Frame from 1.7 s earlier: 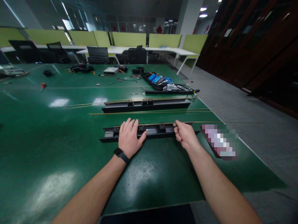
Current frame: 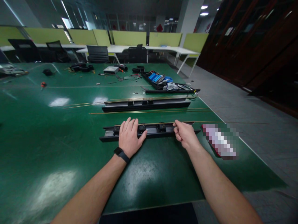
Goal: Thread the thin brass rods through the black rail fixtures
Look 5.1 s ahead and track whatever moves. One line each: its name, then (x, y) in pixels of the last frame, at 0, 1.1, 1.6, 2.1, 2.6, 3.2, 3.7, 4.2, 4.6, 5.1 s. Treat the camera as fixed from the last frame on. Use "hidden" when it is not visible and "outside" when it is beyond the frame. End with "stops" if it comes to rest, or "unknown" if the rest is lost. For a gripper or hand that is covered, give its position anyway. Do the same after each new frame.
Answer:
thin brass rod: (192, 122) (190, 122) (189, 122) (189, 122) (188, 122) (186, 122) (184, 122) (182, 122) (180, 122) (177, 122)

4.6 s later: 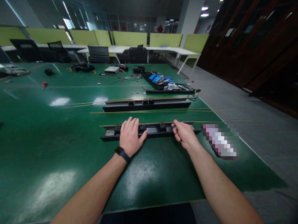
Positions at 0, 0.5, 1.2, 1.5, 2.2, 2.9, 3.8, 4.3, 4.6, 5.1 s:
thin brass rod: (180, 122) (177, 122) (174, 123) (172, 123) (167, 123) (163, 123) (155, 123) (151, 124) (148, 124) (144, 124)

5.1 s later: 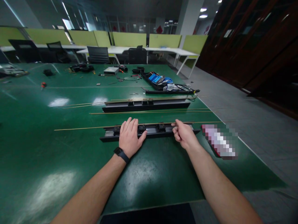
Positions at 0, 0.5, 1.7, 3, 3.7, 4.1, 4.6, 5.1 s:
thin brass rod: (144, 124) (140, 125) (133, 125) (129, 126) (128, 125) (127, 125) (126, 126) (125, 125)

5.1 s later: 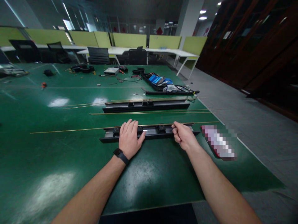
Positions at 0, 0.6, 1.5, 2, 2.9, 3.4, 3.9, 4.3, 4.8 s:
thin brass rod: (125, 126) (120, 127) (120, 127) (119, 127) (113, 128) (112, 127) (113, 127) (109, 128) (106, 128)

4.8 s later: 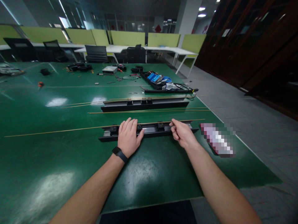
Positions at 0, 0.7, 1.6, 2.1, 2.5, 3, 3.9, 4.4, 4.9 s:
thin brass rod: (105, 126) (102, 127) (102, 127) (99, 127) (98, 127) (97, 127) (97, 127) stops

